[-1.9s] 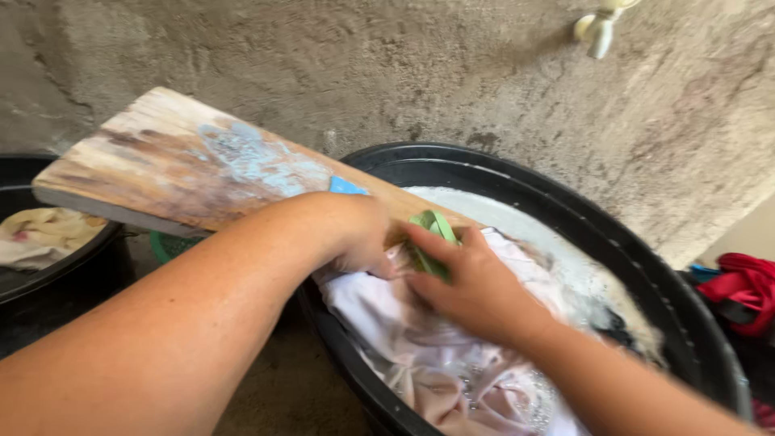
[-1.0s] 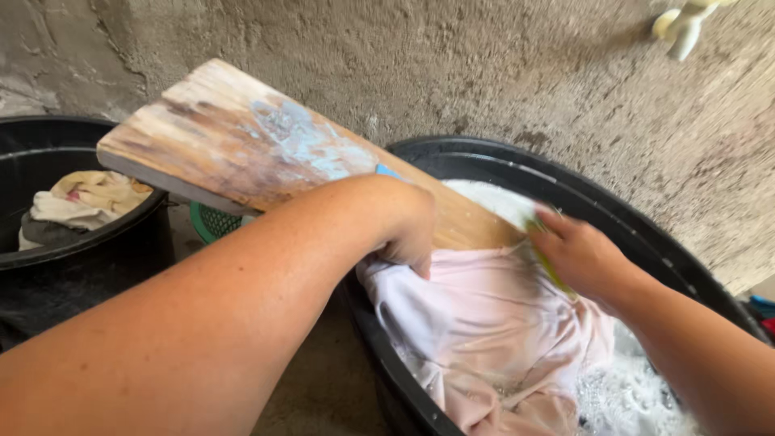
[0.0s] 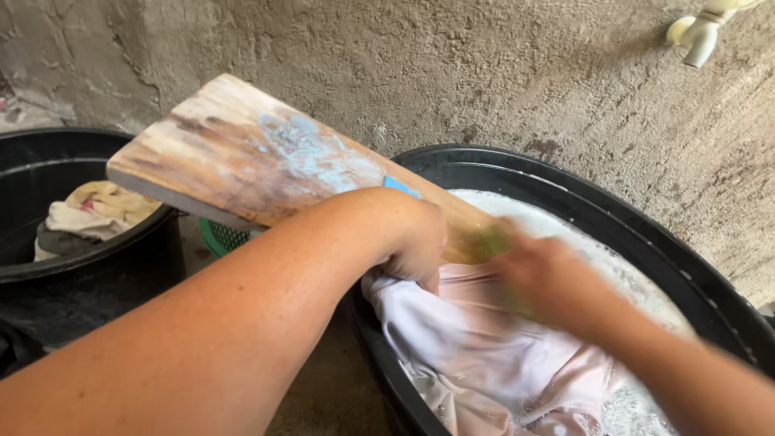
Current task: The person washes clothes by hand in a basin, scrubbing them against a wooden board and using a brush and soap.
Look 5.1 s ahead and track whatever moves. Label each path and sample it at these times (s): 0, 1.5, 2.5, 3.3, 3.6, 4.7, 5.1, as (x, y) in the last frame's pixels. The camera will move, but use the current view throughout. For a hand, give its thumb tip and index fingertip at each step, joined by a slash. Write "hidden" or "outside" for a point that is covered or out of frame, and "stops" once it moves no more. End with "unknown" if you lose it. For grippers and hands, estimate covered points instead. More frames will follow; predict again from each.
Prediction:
pale pink shirt with black and yellow collar: (490, 351) (498, 344) (492, 345) (492, 352) (500, 352) (507, 352) (521, 431)
green scrub brush: (500, 260) (666, 313) (566, 249) (521, 243) (505, 229) (615, 292) (615, 292)
left hand: (426, 303)/(411, 272) (451, 283)/(465, 279) (420, 296)/(446, 300) (418, 299)/(436, 304) (420, 298)/(435, 302) (531, 282)/(500, 275) (555, 367)/(545, 324)
right hand: (512, 270)/(503, 236) (627, 326)/(634, 289) (546, 262)/(547, 231) (517, 276)/(511, 234) (520, 261)/(519, 233) (567, 293)/(564, 279) outside/(583, 430)

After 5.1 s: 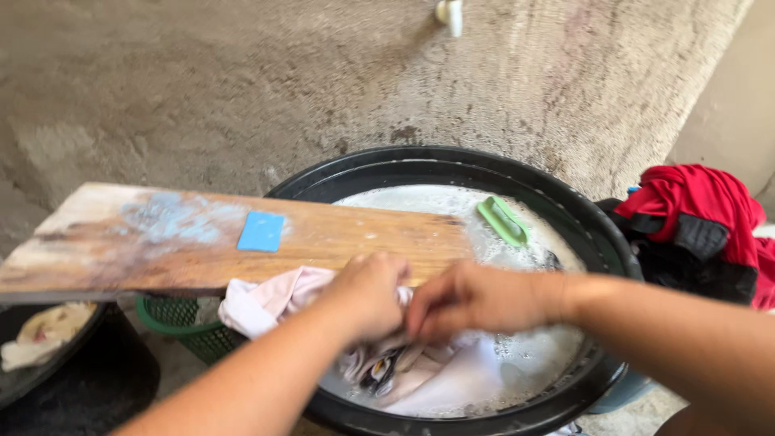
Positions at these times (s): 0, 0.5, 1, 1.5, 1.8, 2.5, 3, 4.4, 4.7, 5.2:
pale pink shirt with black and yellow collar: (387, 351) (410, 333) (478, 328) (399, 300) (433, 280) (436, 361) (400, 302) (377, 282) (368, 286) (363, 285)
green scrub brush: (503, 222) (503, 222) (503, 222) (503, 222) (503, 222) (503, 222) (503, 222) (530, 207) (500, 218) (420, 224)
left hand: (411, 297)/(402, 270) (390, 255)/(390, 258) (493, 252)/(484, 243) (354, 75)/(371, 95) (307, 160)/(332, 165) (388, 378)/(381, 365) (313, 174)/(319, 185) (293, 260)/(275, 229) (287, 264)/(267, 231) (282, 269)/(262, 238)
right hand: (432, 330)/(419, 330) (482, 336)/(461, 330) (494, 219)/(488, 216) (467, 310)/(459, 324) (550, 154)/(517, 169) (504, 367)/(492, 365) (536, 289)/(527, 280) (523, 224)/(528, 192) (509, 246)/(484, 208) (493, 349)/(441, 322)

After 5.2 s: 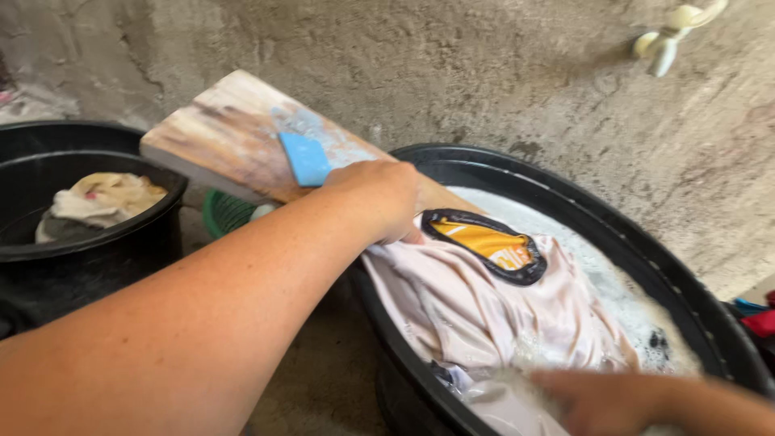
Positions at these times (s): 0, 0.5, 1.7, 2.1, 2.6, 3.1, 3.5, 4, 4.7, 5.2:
pale pink shirt with black and yellow collar: (496, 303) (482, 322) (493, 302) (492, 302) (487, 307) (495, 302) (481, 308) (492, 261) (495, 376) (527, 371)
green scrub brush: (535, 258) (445, 221) (548, 249) (549, 230) (565, 274) (559, 235) (528, 236) (632, 285) outside outside
left hand: (417, 246)/(398, 201) (399, 223)/(382, 188) (408, 241)/(393, 201) (410, 242)/(395, 204) (420, 258)/(397, 205) (423, 269)/(399, 214) (425, 271)/(397, 214) (515, 111)/(518, 124) (468, 432)/(475, 406) outside/(479, 410)
right hand: (579, 424)/(516, 366) (470, 249)/(461, 213) (533, 248)/(535, 226) (528, 238)/(523, 219) (549, 258)/(552, 239) (542, 248)/(530, 229) (522, 256)/(523, 236) (589, 290)/(569, 276) outside/(592, 428) outside/(569, 391)

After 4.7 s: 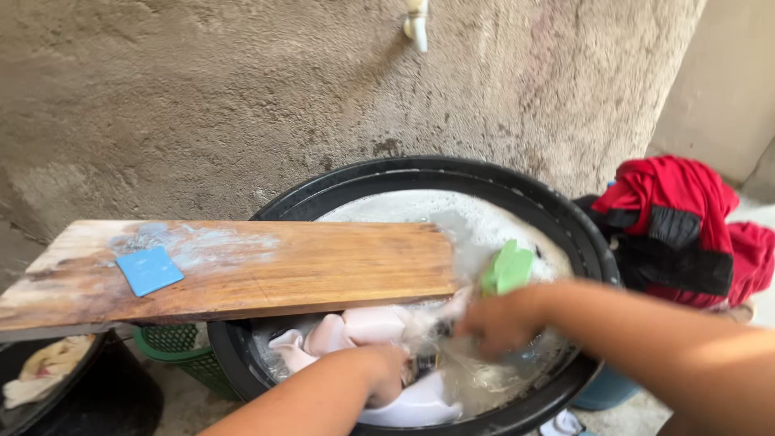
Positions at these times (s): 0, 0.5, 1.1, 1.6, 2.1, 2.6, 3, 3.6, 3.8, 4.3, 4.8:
pale pink shirt with black and yellow collar: (387, 345) (411, 328) (432, 275) (417, 287) (442, 332) (435, 191) (427, 186) (399, 276) (397, 239) (417, 250) (435, 320)
left hand: (385, 401)/(398, 376) (408, 399)/(396, 378) (380, 108)/(426, 144) (330, 293)/(331, 301) (442, 363)/(354, 260) (368, 204)/(358, 183) (390, 186)/(365, 166) (329, 224)/(389, 212) (325, 191)/(373, 184) (448, 169)/(433, 178) (476, 258)/(452, 252)
right hand: (484, 350)/(472, 345) (470, 351)/(450, 325) (419, 349)/(392, 265) (442, 225)/(425, 209) (428, 306)/(403, 290) (530, 98)/(451, 110) (489, 148)/(421, 163) (397, 213)/(368, 210) (436, 155)/(379, 182) (386, 223)/(358, 241) (426, 300)/(432, 303)

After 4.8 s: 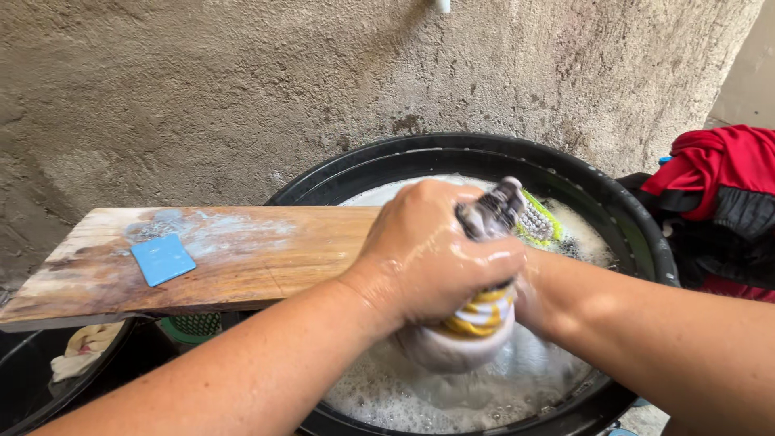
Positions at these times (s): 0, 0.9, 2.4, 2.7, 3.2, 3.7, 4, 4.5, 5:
pale pink shirt with black and yellow collar: (466, 315) (463, 357) (687, 154) (751, 142) stops
black boxer shorts: hidden hidden hidden hidden hidden hidden hidden (503, 317) (435, 375)
wooden washing board: (230, 257) (230, 257) (230, 257) (230, 257) (230, 257) (168, 300) (179, 286) (231, 267) (235, 267)
left hand: (517, 251)/(488, 243) (504, 299)/(486, 289) (675, 217)/(651, 182) (430, 360)/(433, 322) (359, 374)/(363, 343) (353, 357)/(371, 322) (341, 336)/(361, 310) (365, 355)/(389, 306) (395, 356)/(405, 360)
right hand: (456, 289)/(463, 291) (451, 307)/(453, 314) (737, 137)/(748, 104) (494, 337)/(472, 301) (305, 339)/(307, 299) (306, 328)/(304, 300) (418, 334)/(411, 310) (389, 384)/(382, 380) (491, 324)/(505, 332)

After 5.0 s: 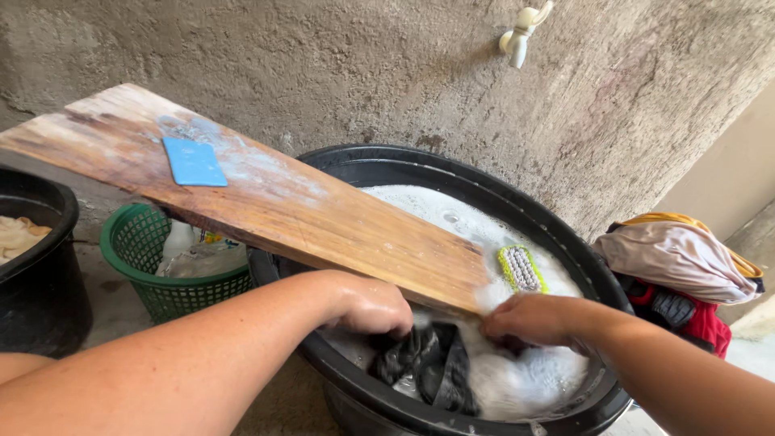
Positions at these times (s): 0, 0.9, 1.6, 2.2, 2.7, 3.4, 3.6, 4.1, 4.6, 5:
black boxer shorts: (430, 363) (485, 344) (449, 356) (468, 336) (491, 314) (506, 308) (479, 284) (510, 275) (502, 267) (548, 267)
wooden washing board: (266, 200) (276, 201) (291, 192) (503, 196) stops
left hand: (398, 336)/(398, 344) (424, 265)/(390, 291) (402, 260)/(406, 275) (394, 390)/(387, 361) (416, 241)/(414, 251) (410, 267)/(392, 264) (402, 183)/(414, 210) (492, 184)/(494, 161) (387, 181)/(381, 184) (481, 261)/(428, 204)
right hand: (486, 334)/(487, 345) (546, 347)/(544, 336) (471, 314)/(449, 320) (480, 388)/(458, 337) (559, 216)/(541, 232) (605, 195)/(581, 201) (577, 210)/(566, 205) (499, 361)/(468, 322) (597, 210)/(580, 205) (620, 170)/(593, 175)

